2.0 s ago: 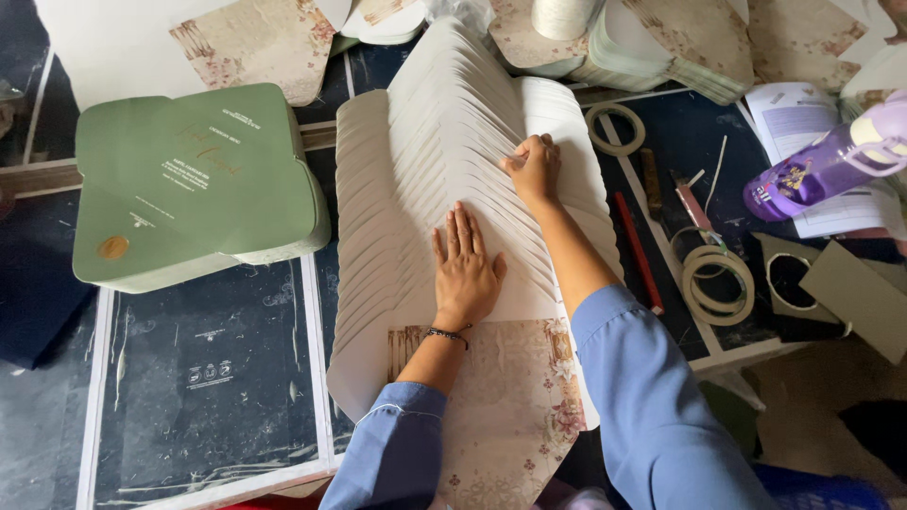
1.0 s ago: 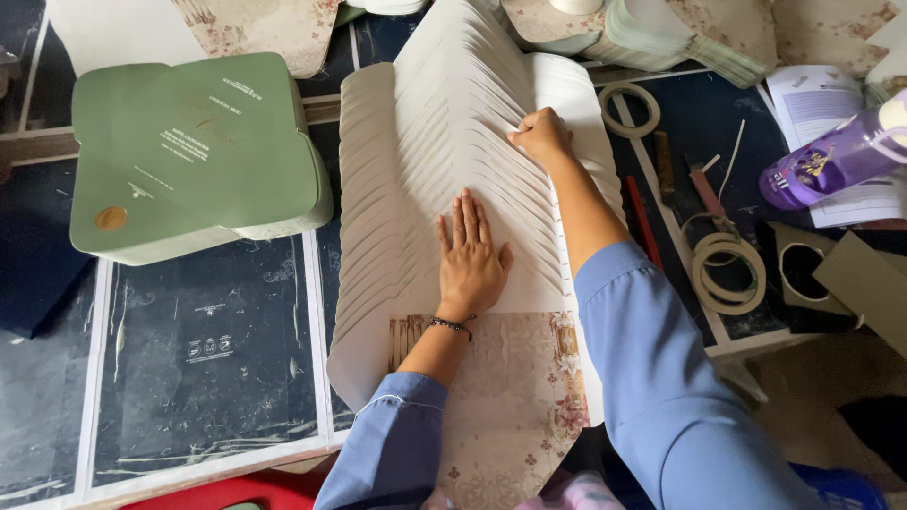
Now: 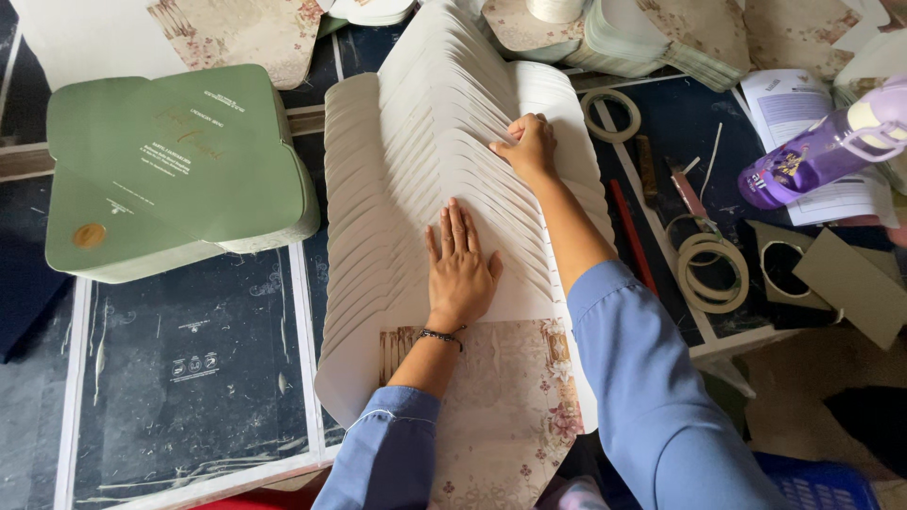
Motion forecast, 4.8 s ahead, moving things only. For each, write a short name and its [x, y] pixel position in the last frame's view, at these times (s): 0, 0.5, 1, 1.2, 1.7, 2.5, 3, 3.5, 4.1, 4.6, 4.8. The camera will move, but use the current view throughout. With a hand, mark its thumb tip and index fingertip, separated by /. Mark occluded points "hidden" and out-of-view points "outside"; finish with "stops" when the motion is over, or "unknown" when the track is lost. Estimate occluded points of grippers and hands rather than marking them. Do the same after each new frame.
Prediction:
small brown craft knife: [648, 170] [648, 170] [648, 170] [648, 170] [648, 170] [622, 185] [604, 195] [533, 231] hidden hidden hidden
bunch of white tape backing strips: hidden hidden hidden hidden hidden hidden hidden hidden [530, 177] [504, 140] [500, 128]
left hand: [501, 266]/[466, 219] [500, 266]/[466, 219] [500, 269]/[467, 222] [501, 273]/[468, 225] [501, 273]/[476, 222] [505, 271]/[475, 223] [514, 282]/[493, 229] stops
right hand: [486, 144]/[506, 129] [483, 130]/[508, 128] [482, 132]/[486, 134] [486, 137]/[489, 138] [540, 127]/[529, 123] [663, 178]/[648, 175] [613, 215]/[594, 199] [533, 248]/[534, 229] [520, 198]/[529, 171] [516, 154]/[510, 130] [513, 137]/[504, 111]

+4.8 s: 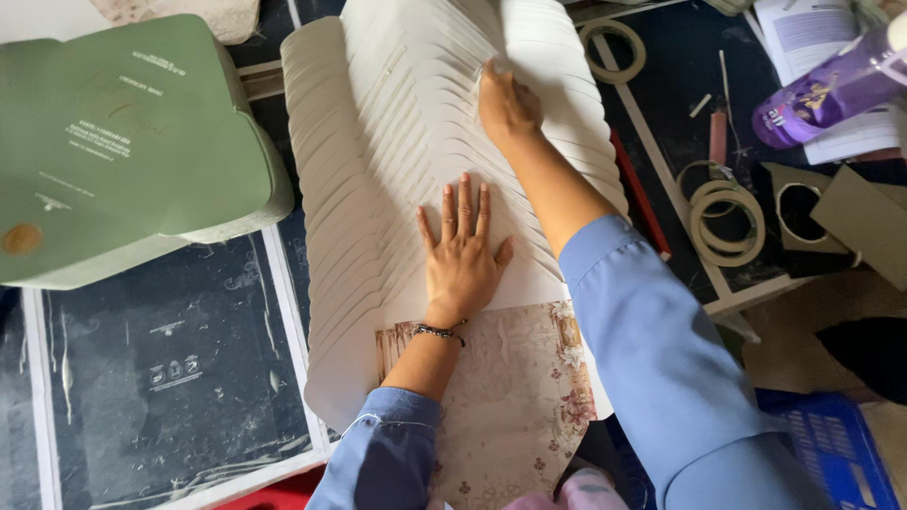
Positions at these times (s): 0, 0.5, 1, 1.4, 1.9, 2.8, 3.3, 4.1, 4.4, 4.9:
bunch of white tape backing strips: [488, 74] [438, 131] [390, 186] [367, 120] [368, 103] [371, 70] [437, 94] [423, 215] [419, 251] [404, 183]
left hand: [512, 247]/[486, 193] [512, 252]/[485, 195] [503, 248]/[495, 216] [507, 243]/[488, 197] [520, 249]/[476, 187] [521, 271]/[487, 224] [526, 292]/[503, 258] [524, 304]/[503, 266] [518, 306]/[507, 285] [511, 313]/[511, 290]
right hand: [503, 84]/[491, 52] [504, 32]/[491, 24] [417, 187]/[377, 162] [388, 127]/[365, 95] outside [388, 62]/[390, 71] [455, 84]/[444, 71] unknown

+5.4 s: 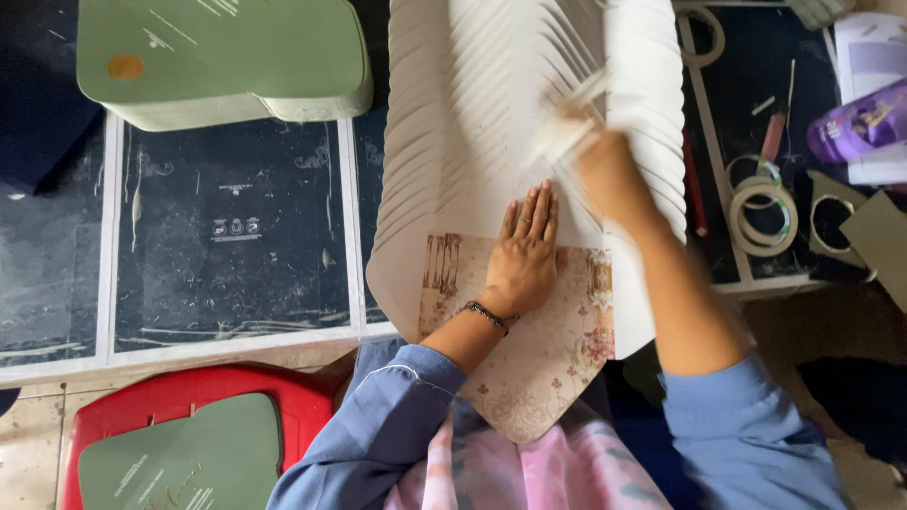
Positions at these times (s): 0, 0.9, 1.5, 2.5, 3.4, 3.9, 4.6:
bunch of white tape backing strips: [570, 125] [493, 148] [500, 147] [557, 217] [559, 214] [558, 214] [552, 217]
left hand: [564, 265]/[555, 215] [569, 275]/[555, 233] [570, 277]/[561, 244] [454, 214]/[435, 183] [425, 191]/[422, 187] [428, 196]/[428, 181] [447, 185]/[440, 178]
right hand: [592, 147]/[585, 147] [475, 163]/[483, 195] [495, 178]/[475, 152] [541, 248]/[528, 217] [535, 246]/[527, 219] stops

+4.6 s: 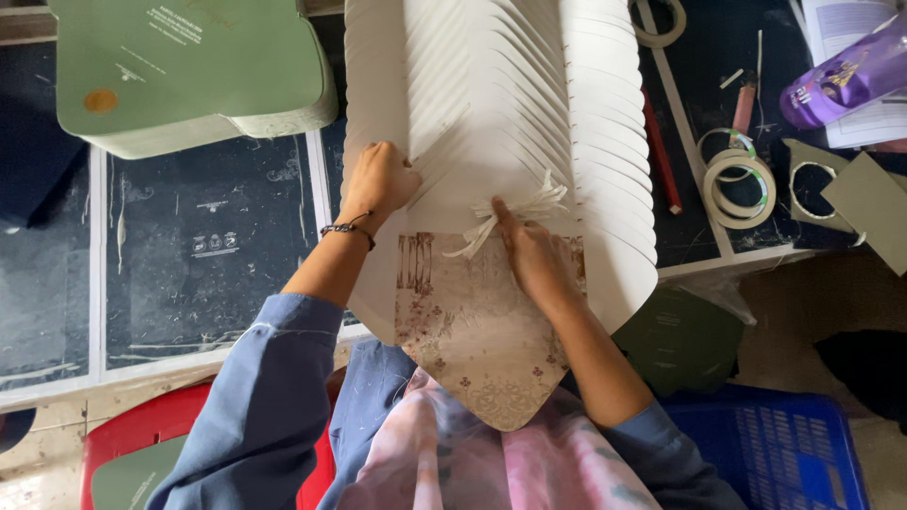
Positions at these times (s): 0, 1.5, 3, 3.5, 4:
bunch of white tape backing strips: [522, 210] [530, 201] [564, 213] [556, 142] hidden
left hand: [417, 187]/[410, 181] [485, 262]/[483, 237] [523, 280]/[521, 226] stops
right hand: [505, 238]/[498, 213] [526, 219]/[512, 215] [553, 239]/[556, 210] [550, 167]/[545, 142] [699, 109]/[688, 130]

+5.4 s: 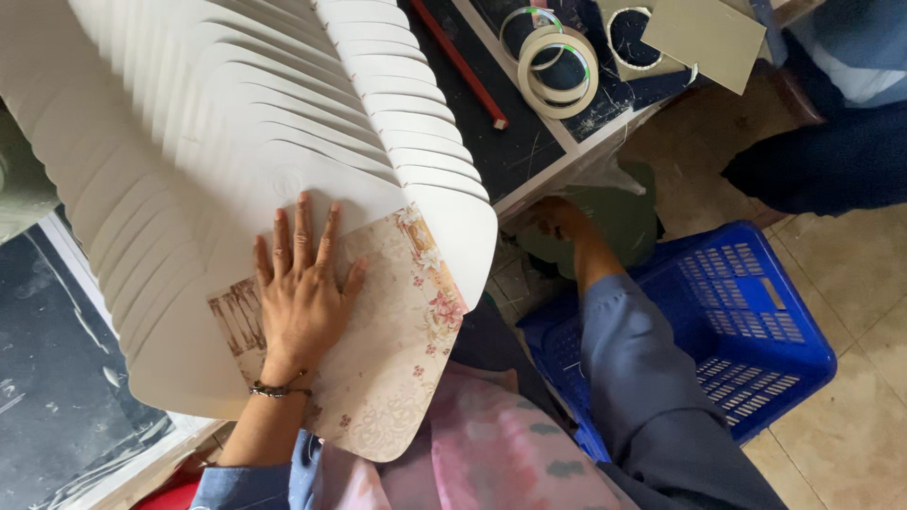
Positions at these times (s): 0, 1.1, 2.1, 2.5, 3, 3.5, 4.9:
green envelope with floral lining: [333, 283] [333, 283] [337, 283] [343, 283] [342, 287] [341, 288] [349, 305]
left hand: [366, 272]/[337, 215] [374, 275]/[319, 220] [265, 310]/[214, 280] [255, 309]/[214, 285] [242, 307]/[214, 293] [242, 315]/[231, 300] [341, 351]/[281, 302]
right hand: [523, 214]/[523, 220] [480, 140]/[472, 112] [416, 214]/[411, 196] [417, 213]/[411, 195] [419, 212]/[411, 197] [419, 219]/[411, 210] [381, 314]/[396, 258]

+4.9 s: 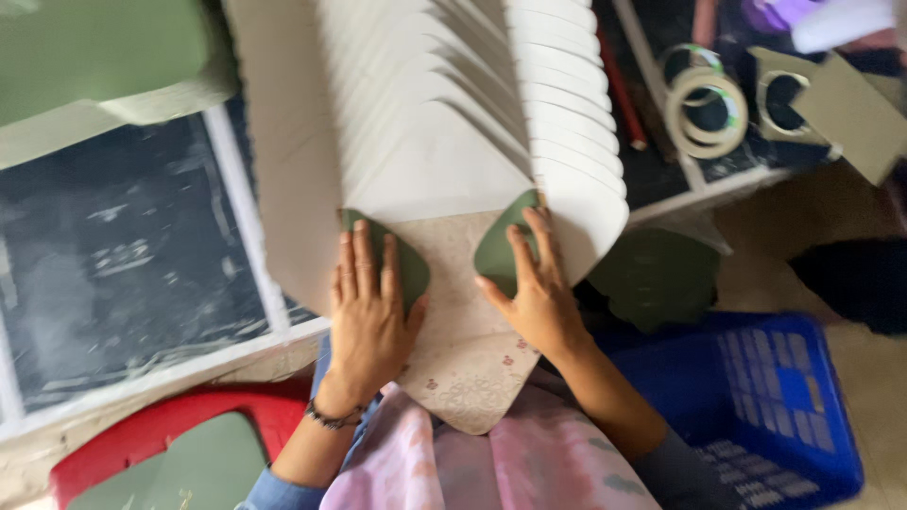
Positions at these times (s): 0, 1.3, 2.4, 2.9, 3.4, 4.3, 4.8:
green envelope with floral lining: [451, 269] [449, 270] [447, 265] [449, 262] [23, 302] [30, 321] [30, 321]
green envelope with floral lining: hidden [441, 225] [441, 225] [441, 225] [444, 226] [454, 253] [450, 251]
left hand: [427, 310]/[390, 247] [412, 235]/[367, 160] [442, 272]/[411, 211] [428, 274]/[407, 212] [113, 289]/[89, 312] [362, 241]/[342, 221] [359, 246]/[349, 227]
right hand: [477, 287]/[510, 238] [432, 342]/[412, 272] [439, 274]/[457, 200] [513, 234]/[530, 189] [606, 232]/[616, 247] [532, 215]/[539, 189] [535, 213]/[538, 195]

